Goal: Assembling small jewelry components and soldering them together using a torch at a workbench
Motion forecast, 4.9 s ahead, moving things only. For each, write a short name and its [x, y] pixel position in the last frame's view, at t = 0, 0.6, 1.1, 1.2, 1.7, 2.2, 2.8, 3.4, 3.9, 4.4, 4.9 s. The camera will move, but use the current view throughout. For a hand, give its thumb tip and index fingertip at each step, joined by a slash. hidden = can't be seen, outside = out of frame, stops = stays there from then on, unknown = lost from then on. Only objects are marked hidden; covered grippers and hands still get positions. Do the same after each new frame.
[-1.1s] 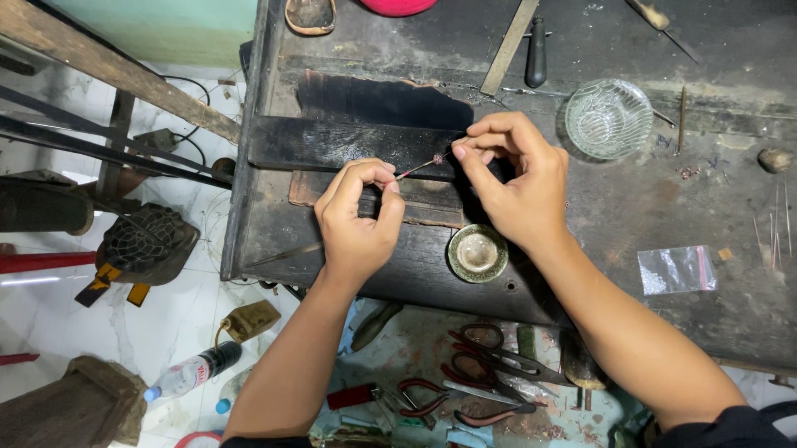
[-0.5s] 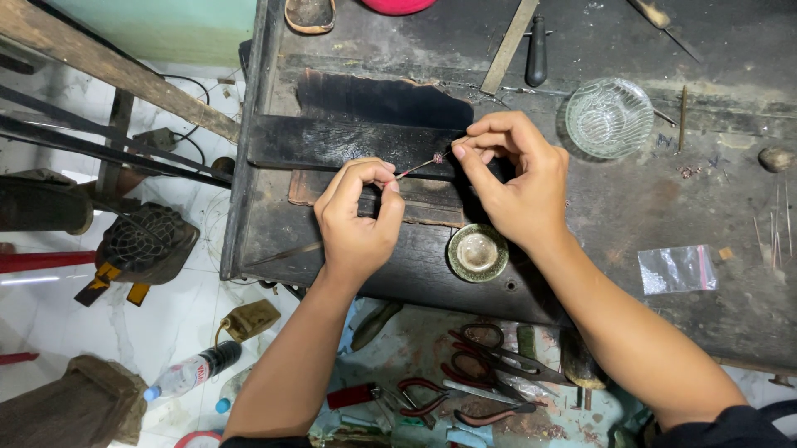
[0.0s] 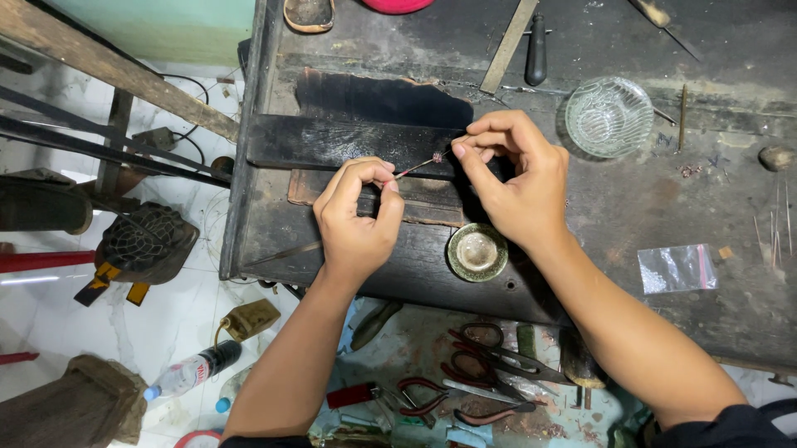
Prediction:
thin red-handled applicator stick: [410, 172] [410, 172] [410, 171] [409, 171] [409, 188] [461, 253] stops
short thin metal pin: [451, 151] [451, 151] [451, 150] [451, 150] [473, 149] [668, 263] hidden hidden hidden hidden hidden
light blue workbench drawer: [461, 380] [461, 380] [461, 380] [461, 380] [461, 380] [461, 380] [479, 382] [473, 367] [486, 343] stops
left hand: [386, 178]/[389, 184] [386, 178]/[389, 184] [386, 176]/[389, 184] [386, 176]/[389, 183] [395, 195]/[398, 202] [452, 272]/[457, 257] outside [444, 426]/[427, 429] [180, 325]/[193, 310] [236, 170]/[244, 166] [70, 351]/[81, 359]
right hand: [460, 143]/[471, 129] [460, 143]/[471, 129] [461, 142]/[471, 129] [461, 141]/[471, 129] [494, 138]/[507, 121] [664, 274]/[692, 238] [606, 263]/[616, 227] [612, 246]/[626, 235] [447, 402]/[457, 405] [437, 435]/[455, 437] [434, 384]/[428, 373]

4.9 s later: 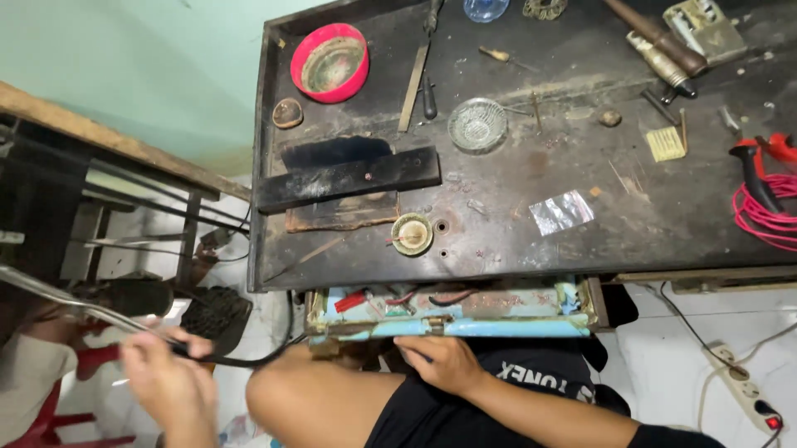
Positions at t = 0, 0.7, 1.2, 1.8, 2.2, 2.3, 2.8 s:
metal soldering torch with hose: [93, 311] [289, 327] [408, 260] [415, 267] [404, 268] stops
red lighter: [352, 300] [352, 300] [354, 299] [340, 266] [363, 231] [370, 235] [371, 245]
left hand: [153, 327]/[159, 333] [332, 337]/[344, 333] [359, 304]/[353, 303] [331, 253]/[354, 240] [341, 208]/[372, 231] [351, 209]/[366, 222] [361, 224]/[381, 245]
right hand: [405, 350]/[397, 339] [364, 363]/[372, 360] [405, 325]/[395, 302] [418, 337]/[429, 286] [408, 344]/[420, 290] [407, 344]/[420, 289] [401, 341]/[415, 286]

